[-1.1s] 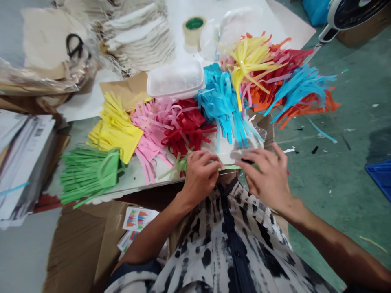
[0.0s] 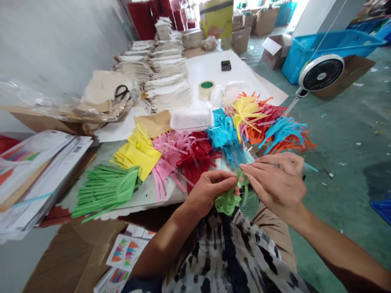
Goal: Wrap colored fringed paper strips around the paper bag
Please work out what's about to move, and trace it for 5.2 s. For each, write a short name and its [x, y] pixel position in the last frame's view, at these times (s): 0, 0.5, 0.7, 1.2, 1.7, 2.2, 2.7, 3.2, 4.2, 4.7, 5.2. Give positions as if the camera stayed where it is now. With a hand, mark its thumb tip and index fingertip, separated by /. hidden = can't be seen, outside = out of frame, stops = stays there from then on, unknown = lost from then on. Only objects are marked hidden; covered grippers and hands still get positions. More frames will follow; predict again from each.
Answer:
light green fringed paper tassel: [230, 198] [221, 186] [212, 185] [203, 182] [200, 183] [193, 190] [203, 184] [206, 184] [209, 179] [211, 180] [211, 186]
left hand: [239, 179]/[240, 184] [224, 171]/[221, 176] [216, 165]/[214, 171] [205, 165]/[202, 164] [198, 165]/[201, 167] [190, 173]/[193, 175] [199, 175]/[202, 177] [203, 173]/[206, 175] [208, 159]/[207, 158] [214, 159]/[214, 162] [218, 156]/[219, 160]
right hand: [247, 172]/[241, 168] [225, 163]/[222, 163] [214, 158]/[216, 163] [199, 121]/[200, 120] [205, 121]/[204, 120] [196, 116]/[197, 118] [201, 169]/[200, 168] [205, 165]/[205, 165] [209, 156]/[210, 153] [212, 152]/[213, 154] [217, 151]/[217, 153]

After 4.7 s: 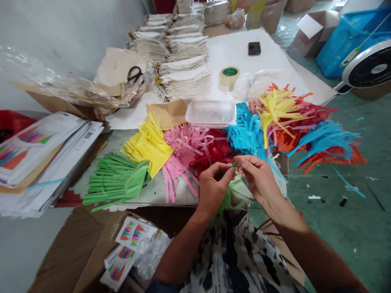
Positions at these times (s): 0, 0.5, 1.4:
light green fringed paper tassel: [231, 193] [231, 199] [283, 100]
left hand: [237, 168]/[235, 171] [243, 165]/[241, 169] [295, 106]/[295, 112]
right hand: [237, 160]/[236, 160] [242, 159]/[241, 160] [287, 162]/[281, 157]

